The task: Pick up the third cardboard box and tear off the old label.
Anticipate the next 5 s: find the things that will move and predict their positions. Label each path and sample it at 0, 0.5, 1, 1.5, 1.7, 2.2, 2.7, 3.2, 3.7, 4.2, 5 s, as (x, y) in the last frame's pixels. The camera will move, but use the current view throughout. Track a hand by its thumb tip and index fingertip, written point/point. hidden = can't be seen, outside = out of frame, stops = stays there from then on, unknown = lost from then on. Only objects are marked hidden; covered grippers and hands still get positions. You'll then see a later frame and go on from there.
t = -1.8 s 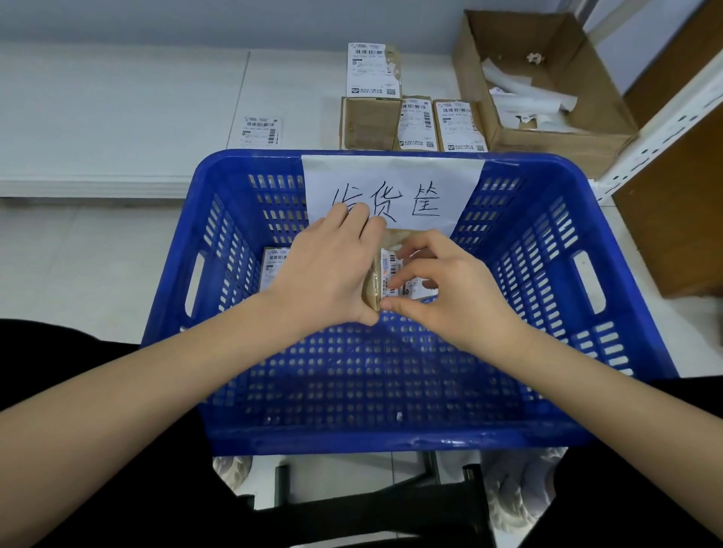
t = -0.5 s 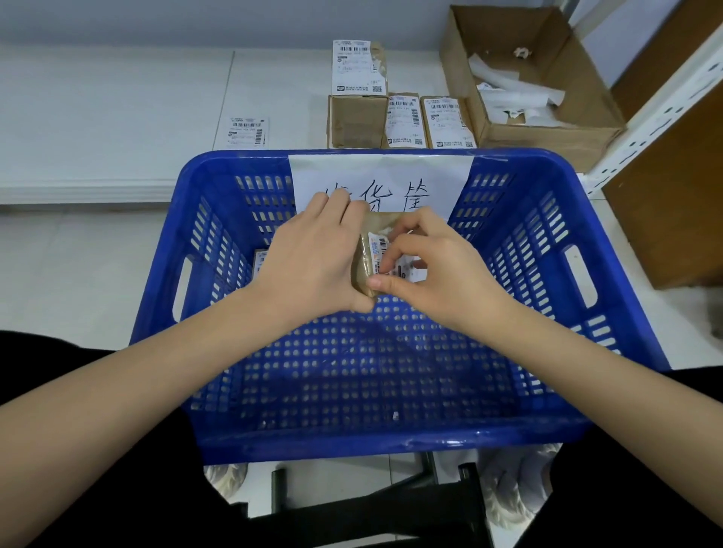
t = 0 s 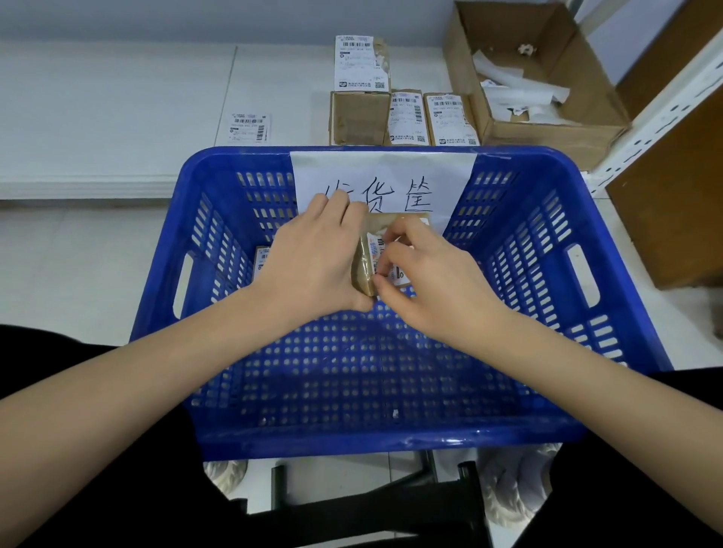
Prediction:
small cardboard box with torn white label: (368, 254) (371, 258) (378, 262) (388, 272) (392, 277) (393, 271) (390, 267) (389, 265) (382, 270) (384, 268) (383, 264)
left hand: (365, 301)/(355, 221) (375, 306)/(353, 229) (378, 307)/(362, 229) (373, 322)/(367, 241) (375, 325)/(375, 245) (379, 320)/(376, 238) (375, 313)/(374, 232) (370, 314)/(375, 228) (345, 332)/(355, 254) (357, 318)/(368, 235) (354, 318)/(364, 235)
right hand: (375, 275)/(388, 275) (381, 287)/(398, 288) (382, 276)/(402, 285) (379, 292)/(397, 308) (386, 293)/(406, 308) (390, 285)/(412, 299) (385, 269)/(404, 286) (393, 261)/(411, 284) (375, 269)/(398, 286) (384, 258)/(401, 278) (386, 253)/(409, 276)

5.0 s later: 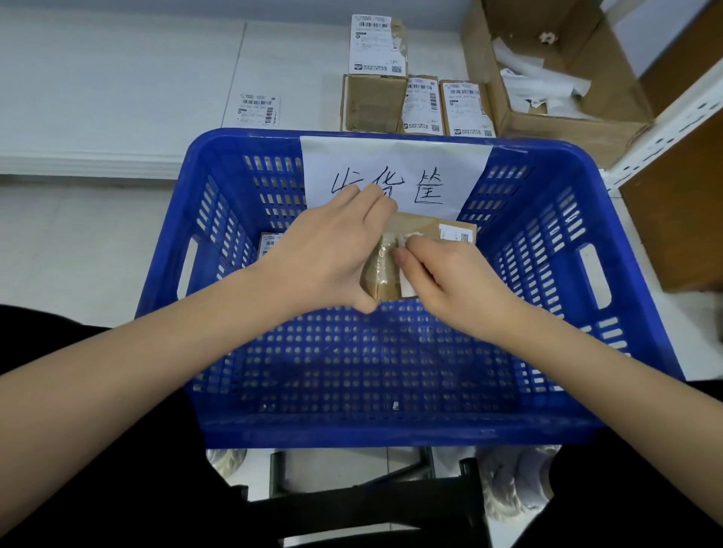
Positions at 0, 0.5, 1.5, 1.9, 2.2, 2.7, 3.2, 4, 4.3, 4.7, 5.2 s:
small cardboard box with torn white label: (394, 256) (413, 254) (400, 283) (400, 287) (397, 264) (395, 266) (392, 262) (393, 263) (392, 260) (393, 262) (397, 270)
left hand: (362, 311)/(376, 226) (383, 310)/(390, 216) (418, 341)/(386, 229) (379, 344)/(363, 253) (379, 318)/(358, 229) (373, 319)/(365, 224) (367, 316)/(369, 221) (372, 324)/(369, 228) (371, 322)/(364, 226) (372, 320)/(368, 226) (370, 326)/(375, 228)
right hand: (399, 246)/(421, 271) (422, 244)/(445, 275) (408, 261)/(433, 293) (391, 271)/(414, 303) (416, 255)/(415, 247) (405, 271)/(390, 255) (404, 267)/(383, 269) (419, 284)/(399, 277) (410, 292)/(397, 274) (401, 284)/(414, 286) (404, 293)/(419, 298)

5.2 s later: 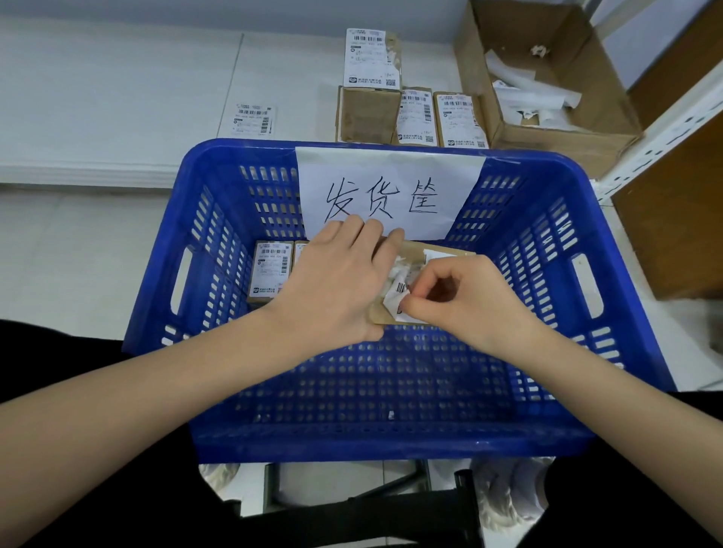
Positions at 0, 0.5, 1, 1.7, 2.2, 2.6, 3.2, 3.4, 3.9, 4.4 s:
small cardboard box with torn white label: (391, 281) (399, 273) (386, 263) (366, 279) (383, 273) (388, 274) (382, 278) (381, 279) (385, 288) (392, 285)
left hand: (364, 338)/(370, 239) (360, 321)/(376, 218) (359, 319)/(359, 221) (381, 320)/(359, 223) (373, 322)/(363, 234) (374, 321)/(365, 233) (368, 321)/(357, 238) (366, 322)/(357, 240) (388, 322)/(367, 250) (393, 324)/(374, 243)
right hand: (398, 305)/(412, 311) (401, 290)/(426, 292) (390, 277)/(389, 279) (366, 287)/(384, 303) (391, 280)/(412, 301) (417, 283)/(431, 302) (401, 288)/(410, 308) (392, 288)/(418, 315) (396, 292)/(419, 325) (417, 287)/(443, 317)

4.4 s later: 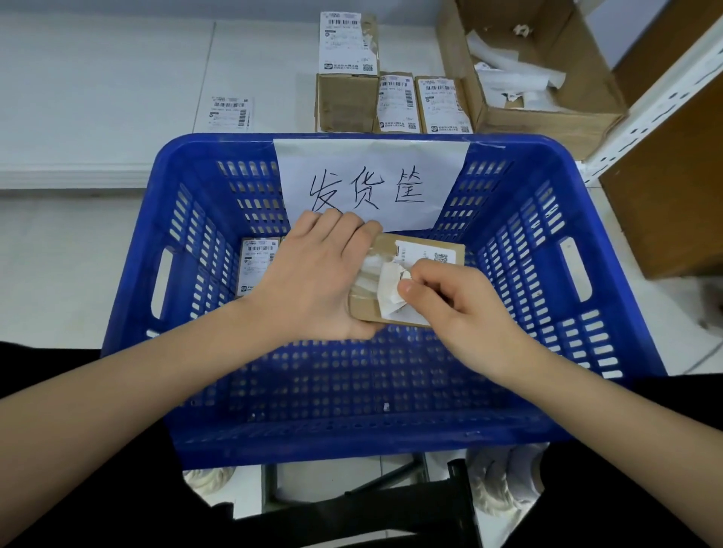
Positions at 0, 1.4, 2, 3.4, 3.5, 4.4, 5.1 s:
small cardboard box with torn white label: (376, 278) (373, 251) (375, 253) (363, 243) (367, 243) (362, 249) (356, 247)
left hand: (378, 318)/(356, 235) (373, 284)/(355, 207) (359, 290)/(360, 206) (349, 284)/(343, 197) (351, 285)/(345, 198) (368, 284)/(353, 197) (361, 290)/(344, 193)
right hand: (399, 279)/(428, 309) (385, 260)/(396, 248) (382, 262)/(406, 268) (388, 252)/(390, 258) (396, 251)/(398, 257) (388, 258)/(395, 264) (409, 245)/(412, 253)

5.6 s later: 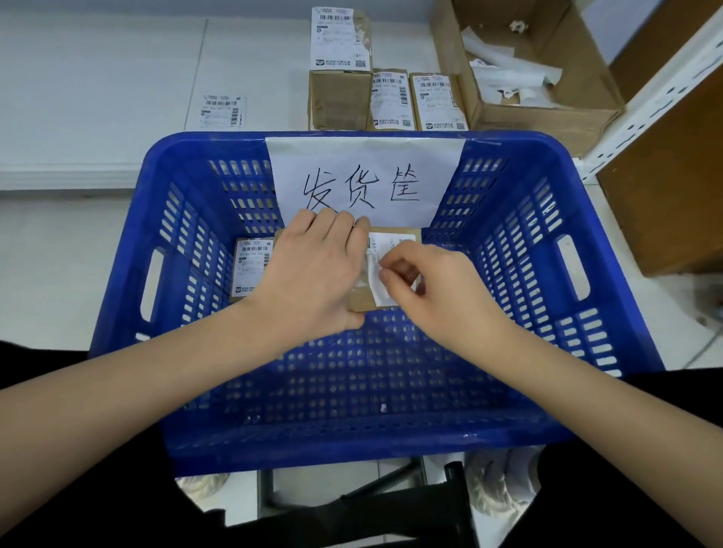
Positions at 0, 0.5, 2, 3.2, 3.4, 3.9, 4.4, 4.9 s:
small cardboard box with torn white label: (349, 269) (352, 265) (358, 252) (351, 243) (348, 238) (348, 243) (337, 219) (349, 237)
left hand: (342, 321)/(332, 232) (348, 313)/(339, 225) (352, 300)/(335, 209) (352, 284)/(330, 189) (352, 275)/(325, 188) (353, 283)/(326, 196) (349, 263)/(314, 172) (349, 277)/(332, 190)
right hand: (380, 268)/(382, 275) (363, 272)/(385, 284) (391, 247)/(398, 260) (410, 236)/(400, 226) (408, 229)/(387, 194) (403, 216)/(385, 201) (393, 212)/(381, 176) (387, 222)/(377, 198)

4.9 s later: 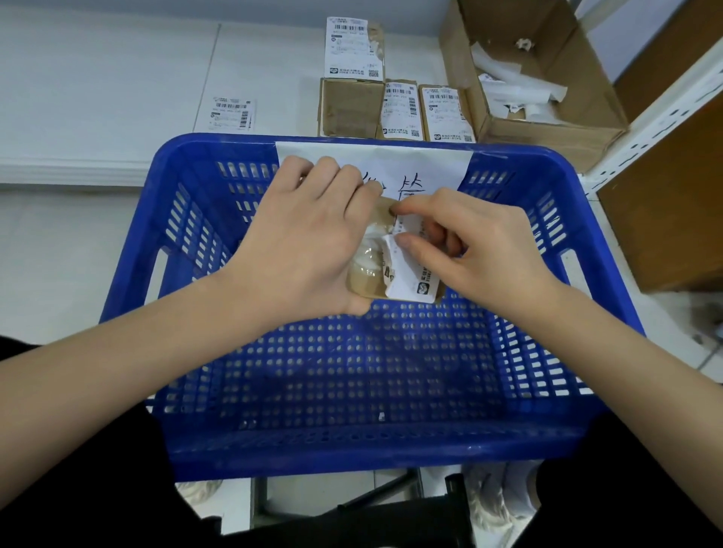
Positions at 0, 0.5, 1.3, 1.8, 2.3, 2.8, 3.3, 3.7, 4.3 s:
left hand: (358, 284)/(345, 196) (350, 272)/(341, 190) (348, 281)/(347, 212) (353, 272)/(339, 196) (364, 269)/(333, 188) (357, 264)/(336, 188) (359, 265)/(334, 190) (355, 269)/(334, 191) (357, 273)/(335, 201)
right hand: (400, 231)/(391, 207) (400, 219)/(412, 203) (396, 234)/(413, 235) (414, 231)/(426, 207) (437, 220)/(447, 199) (433, 223)/(437, 207) (429, 224)/(434, 194) (427, 219)/(440, 208) (433, 217)/(435, 220)

